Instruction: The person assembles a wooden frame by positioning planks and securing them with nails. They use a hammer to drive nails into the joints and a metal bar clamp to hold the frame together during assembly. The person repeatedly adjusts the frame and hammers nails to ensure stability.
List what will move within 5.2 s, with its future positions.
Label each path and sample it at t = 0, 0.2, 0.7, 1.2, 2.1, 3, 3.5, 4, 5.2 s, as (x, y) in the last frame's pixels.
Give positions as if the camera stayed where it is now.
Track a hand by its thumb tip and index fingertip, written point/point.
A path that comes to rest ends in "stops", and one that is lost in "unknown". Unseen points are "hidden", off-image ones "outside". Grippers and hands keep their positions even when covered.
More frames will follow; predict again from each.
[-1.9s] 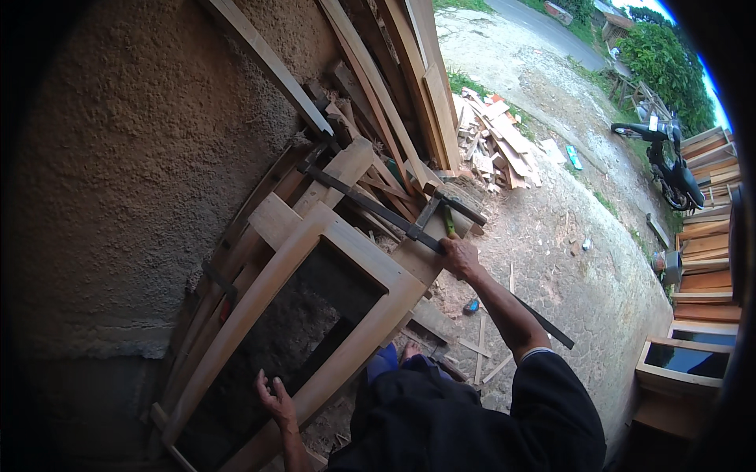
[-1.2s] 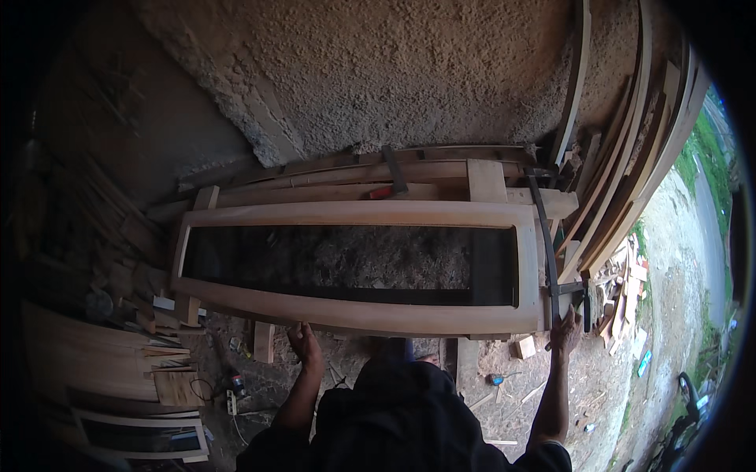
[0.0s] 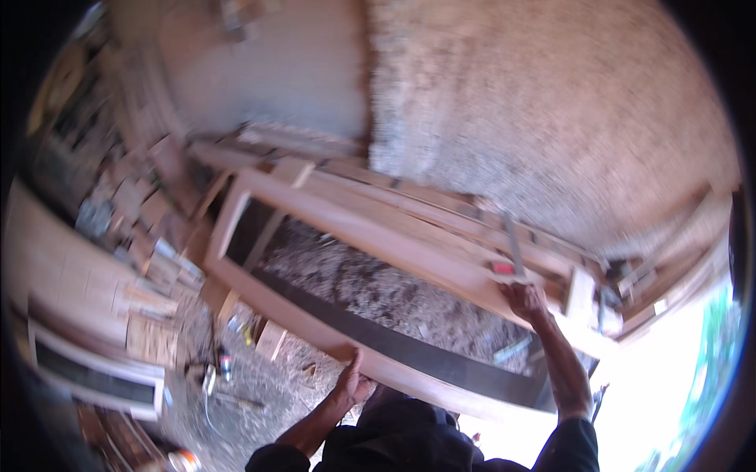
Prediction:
wooden frame with glass pane: (384, 301) (419, 336) (422, 420) outside (571, 390) (475, 319) (478, 320) (483, 323) (477, 322)
long metal bar clamp: (543, 408) (543, 408) (543, 408) (543, 408) (543, 408) (543, 408) (543, 408) (543, 408) (538, 385)
left hand: (354, 352)/(369, 350) (338, 361)/(359, 357) (313, 395)/(346, 388) (194, 440)/(220, 334) (651, 303)/(594, 245) (475, 254)/(445, 244) (475, 252)/(448, 247) (473, 252)/(454, 245) (530, 433)/(529, 427)
right hand: (503, 287)/(512, 296) (513, 319)/(527, 326) outside outside (564, 463)/(563, 439) (459, 379)/(449, 374) (465, 374)/(451, 371) (455, 381)/(439, 383) (551, 445)/(547, 457)

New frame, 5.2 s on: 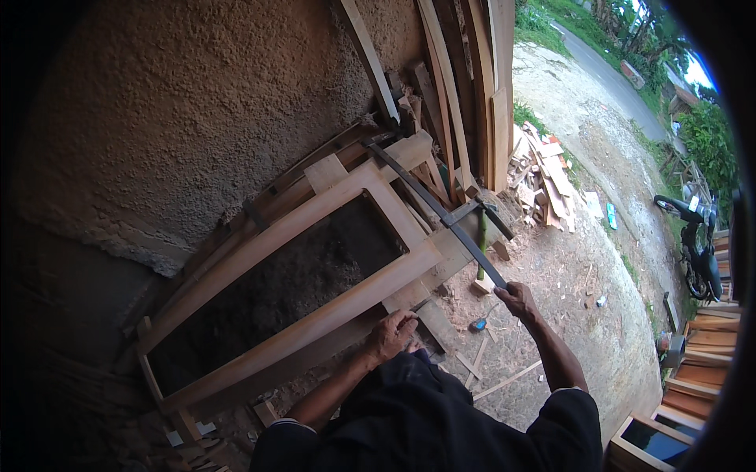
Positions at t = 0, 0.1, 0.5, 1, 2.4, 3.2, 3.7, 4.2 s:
long metal bar clamp: (467, 242) (466, 246) (440, 264) (390, 293) (385, 311) (388, 310) (388, 313) (388, 317)
left hand: (415, 323)/(413, 316) (427, 313)/(426, 312) (423, 267)/(440, 269) (397, 288)/(409, 291) (392, 297)/(403, 320) (396, 296)/(407, 308) stops
right hand: (496, 290)/(509, 300) (493, 293)/(507, 303) (473, 338)/(485, 346) (441, 379)/(457, 385) (431, 381)/(446, 386) (432, 378)/(447, 382) (463, 325)/(464, 336) (421, 364)/(425, 359)

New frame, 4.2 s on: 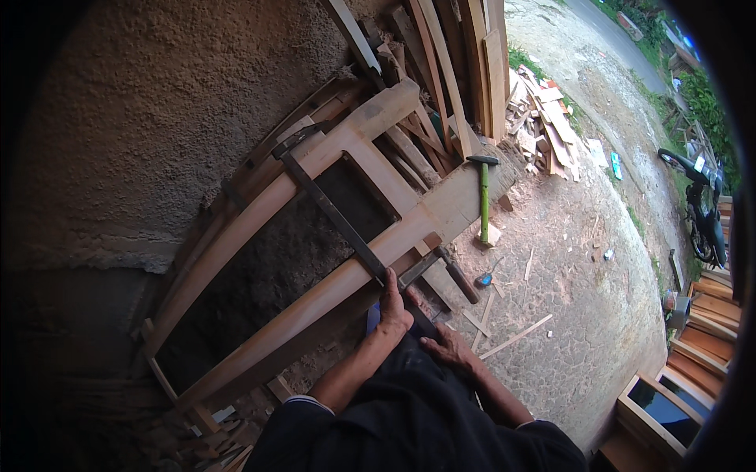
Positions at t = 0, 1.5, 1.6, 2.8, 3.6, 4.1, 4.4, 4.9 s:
left hand: (387, 268)/(402, 279) (391, 270)/(397, 282) (391, 269)/(397, 281) (391, 264)/(395, 290) (388, 263)/(392, 290) (387, 263)/(393, 290) (408, 294)/(393, 313) (454, 262)/(434, 247)
right hand: (424, 339)/(428, 332) (433, 355)/(436, 352) (433, 353)/(436, 351) (434, 351)/(439, 349) (457, 304)/(471, 291) (470, 289)/(461, 301) (457, 291)/(460, 292) (455, 293)/(467, 290)

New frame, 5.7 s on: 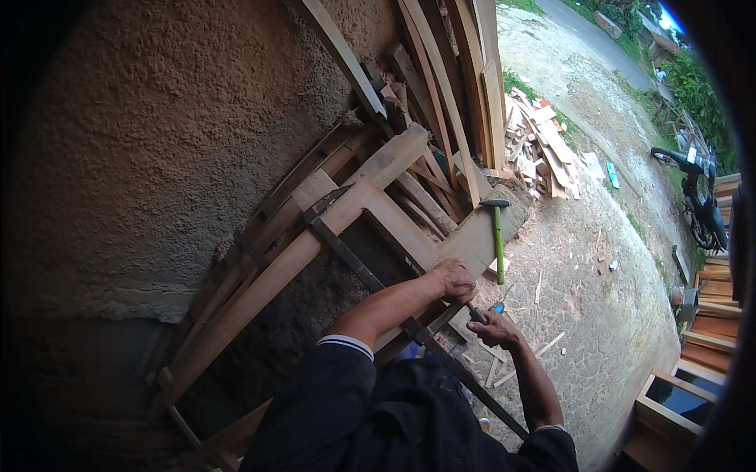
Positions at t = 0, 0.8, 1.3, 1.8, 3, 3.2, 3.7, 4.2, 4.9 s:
long metal bar clamp: (411, 327) (405, 335) (399, 333) (403, 338) (406, 344) (409, 341) (411, 347) (413, 344) (411, 334)
left hand: (468, 294)/(456, 293) (379, 198)/(361, 174) (465, 294)/(454, 290) (464, 292)/(454, 290) stops

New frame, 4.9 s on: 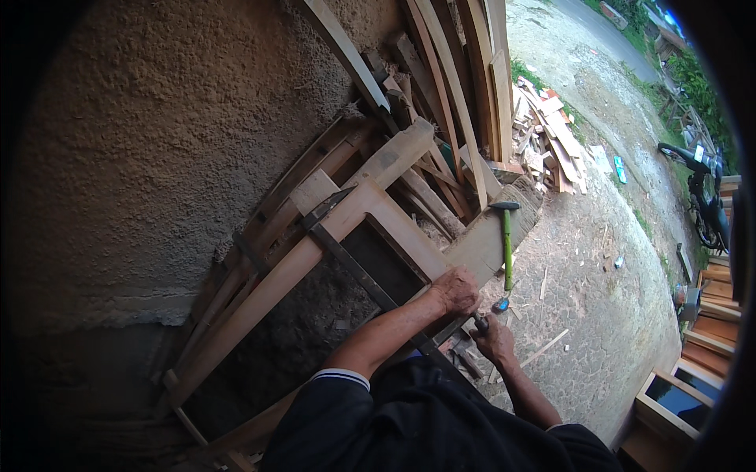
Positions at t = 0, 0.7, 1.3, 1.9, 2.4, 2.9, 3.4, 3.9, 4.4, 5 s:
long metal bar clamp: (416, 335) (408, 321) (426, 341) (441, 331) stops
left hand: (474, 302)/(464, 299) (447, 245)/(429, 215) (421, 251)/(398, 221) (430, 278)/(416, 247) (402, 388)/(402, 367) (393, 403)/(391, 391) (429, 351)/(427, 340) (429, 329)/(429, 320) (424, 328)/(422, 319) (443, 335)/(445, 330)
right hand: (476, 334)/(485, 329) (471, 337)/(478, 330) (466, 329)/(474, 312) (499, 375)/(514, 359) (423, 431)/(426, 423) (450, 412)/(450, 410) (467, 400)/(469, 400) (468, 390)/(476, 393) (469, 395)/(473, 396) (478, 397)/(476, 397)

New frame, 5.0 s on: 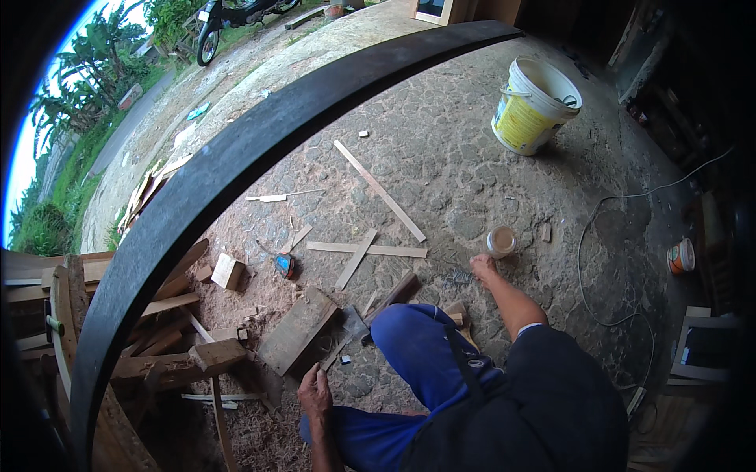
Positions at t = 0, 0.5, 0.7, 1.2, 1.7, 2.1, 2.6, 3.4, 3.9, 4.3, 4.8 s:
green-handled hammer: (54, 323) (54, 323) (54, 323) (54, 323) (54, 323) (54, 323) (54, 323) (54, 323) (54, 323) (52, 323) (70, 320)
small bunch of nails: (475, 264) (410, 324) (390, 412) outside hidden hidden hidden hidden hidden (83, 433) (88, 433)
left hand: (320, 372)/(317, 366) (348, 361)/(376, 338) (340, 387)/(370, 374) outside unknown
right hand: (468, 260)/(468, 263) (411, 325)/(416, 326) (385, 427)/(374, 417) unknown

